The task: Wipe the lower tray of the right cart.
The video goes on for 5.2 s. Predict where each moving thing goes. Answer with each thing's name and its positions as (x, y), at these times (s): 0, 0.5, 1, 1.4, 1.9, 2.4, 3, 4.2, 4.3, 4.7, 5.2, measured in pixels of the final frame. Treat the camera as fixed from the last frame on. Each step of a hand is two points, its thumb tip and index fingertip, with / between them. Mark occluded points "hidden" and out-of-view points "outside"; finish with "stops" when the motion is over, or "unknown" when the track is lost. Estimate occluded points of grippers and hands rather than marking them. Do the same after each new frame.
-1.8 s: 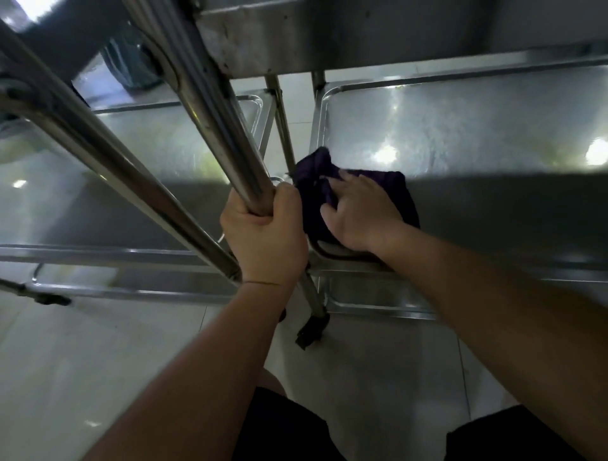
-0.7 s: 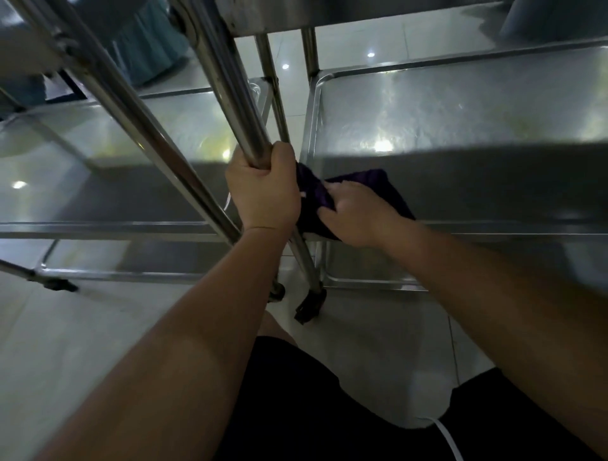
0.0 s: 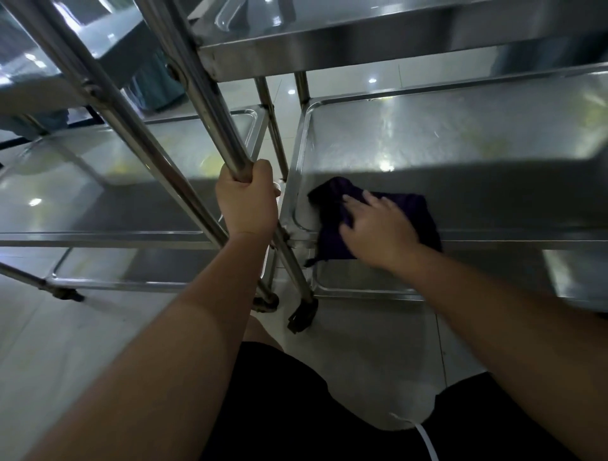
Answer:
dark purple cleaning cloth: (371, 219) (388, 218) (558, 215) outside (567, 224) outside outside outside (607, 172) (555, 177) (513, 179)
left hand: (261, 170)/(260, 181) (274, 204)/(250, 201) (446, 215)/(432, 187) (497, 211)/(463, 183) (483, 214)/(458, 186) (487, 212)/(459, 184) (496, 214)/(467, 183) (501, 215)/(469, 184) (501, 215)/(470, 183) (493, 214)/(465, 181) (371, 212)/(347, 187)
right hand: (342, 220)/(341, 197) (363, 226)/(355, 205) (538, 213)/(519, 188) outside (538, 241)/(523, 220) outside outside outside (570, 149)/outside (524, 159)/(544, 141) (481, 162)/(526, 153)

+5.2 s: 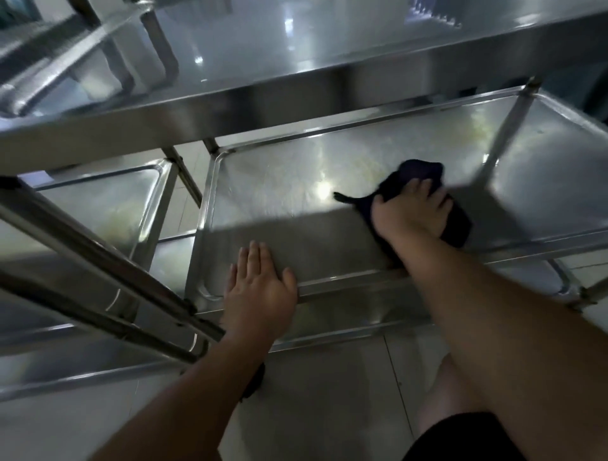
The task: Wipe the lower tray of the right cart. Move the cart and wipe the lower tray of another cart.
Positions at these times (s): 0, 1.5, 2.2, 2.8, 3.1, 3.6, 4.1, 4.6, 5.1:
dark purple cleaning cloth: (413, 209) (373, 265) (585, 429) hidden hidden hidden hidden hidden hidden
left hand: (283, 265)/(258, 240) (283, 270)/(257, 242) (259, 386)/(247, 349) unknown
right hand: (382, 197)/(420, 183) (365, 298)/(346, 260) (523, 400)/(525, 408) unknown

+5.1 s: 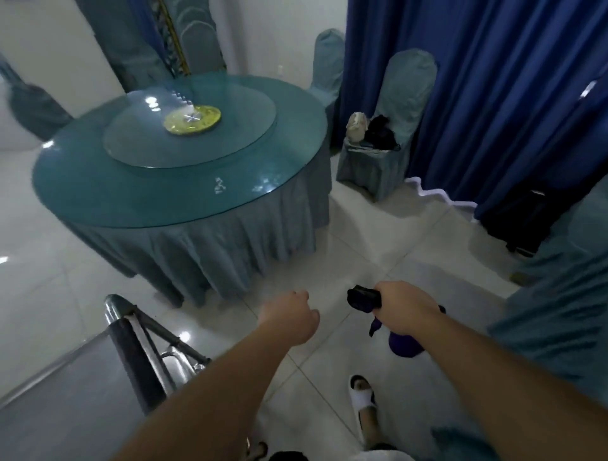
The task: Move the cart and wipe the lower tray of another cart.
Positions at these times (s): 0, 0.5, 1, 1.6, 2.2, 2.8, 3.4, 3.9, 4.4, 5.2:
dark purple cleaning cloth: (392, 317) (295, 227) (204, 198) (139, 172) (54, 188) outside outside outside (25, 357) (148, 376)
left hand: (314, 308)/(303, 297) (240, 256)/(229, 261) (157, 222)/(153, 232) (91, 210)/(83, 220) (6, 221)/outside outside outside (19, 308)/(44, 317) (76, 312)/(97, 316) (153, 340)/(146, 338)
right hand: (379, 308)/(382, 307) (286, 227)/(283, 226) (196, 201)/(196, 200) (130, 174)/(131, 173) (46, 189)/(46, 190) outside outside outside (30, 353)/(40, 357) (153, 368)/(157, 377)

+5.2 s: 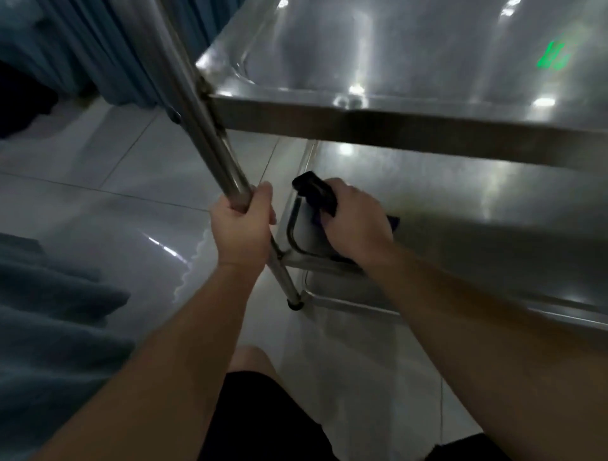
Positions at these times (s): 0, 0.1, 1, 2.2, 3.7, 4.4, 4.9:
dark purple cleaning cloth: (334, 211) (325, 221) (513, 251) (334, 149) (396, 245) (402, 230) (453, 177)
left hand: (267, 185)/(273, 204) (267, 185)/(270, 207) (275, 197)/(274, 212) (274, 202)/(266, 222) (263, 200)/(262, 203) (383, 268)/(359, 237) (386, 265)/(363, 235)
right hand: (321, 211)/(323, 186) (304, 222)/(303, 196) (486, 241)/(505, 226) (321, 150)/(323, 144) (372, 255)/(365, 230) (377, 229)/(374, 207) (427, 174)/(431, 167)

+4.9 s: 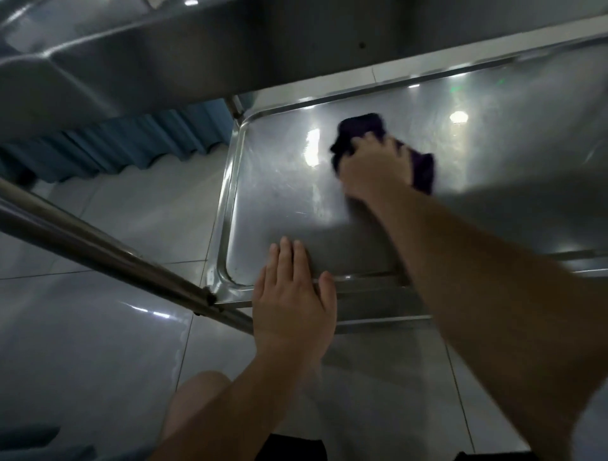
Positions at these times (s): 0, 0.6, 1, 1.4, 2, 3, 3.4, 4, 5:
dark purple cleaning cloth: (378, 154) (362, 223) (560, 211) (460, 220) outside (543, 200) (597, 120) (495, 147) outside
left hand: (323, 271)/(296, 244) (315, 271)/(287, 243) (322, 274)/(292, 247) (322, 269)/(293, 242) (452, 227)/(412, 193) (468, 232)/(405, 197) (467, 233)/(408, 197) (463, 233)/(407, 197) (593, 225)/(540, 183)
right hand: (348, 158)/(355, 151) (328, 233)/(325, 211) (531, 217)/(530, 186) (426, 228)/(415, 202) outside (513, 207)/(497, 180) (566, 119)/(571, 117) (471, 152)/(460, 135) outside

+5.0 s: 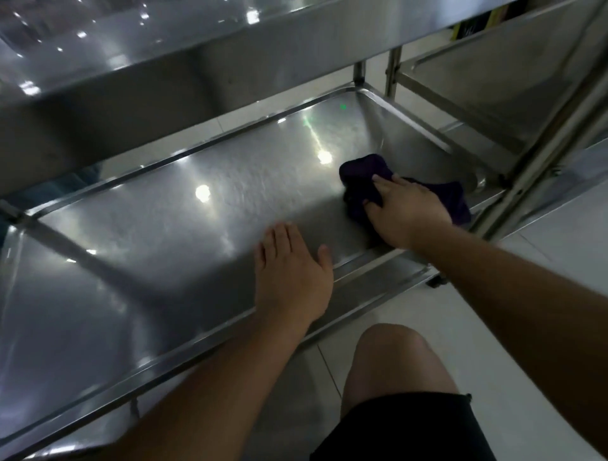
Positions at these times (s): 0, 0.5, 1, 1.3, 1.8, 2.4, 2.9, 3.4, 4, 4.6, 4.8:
dark purple cleaning cloth: (394, 198) (454, 162) (313, 166) (414, 124) (389, 201) (418, 200) (384, 224) (363, 249) (328, 334) (256, 379) (224, 380)
left hand: (319, 244)/(287, 218) (313, 249)/(287, 216) (316, 252)/(288, 218) (315, 251)/(288, 217) (312, 253)/(286, 219) (313, 254)/(284, 222) (316, 256)/(283, 224) (314, 254)/(288, 220) (252, 386)/(247, 340) (204, 439)/(203, 415) (182, 440)/(186, 434)
right hand: (364, 198)/(367, 178) (429, 166)/(437, 148) (293, 177)/(288, 164) (387, 130)/(397, 121) (357, 216)/(355, 193) (399, 206)/(406, 184) (365, 244)/(368, 215) (351, 271)/(353, 244) (317, 365)/(311, 330) (246, 389)/(248, 371) (206, 383)/(213, 372)

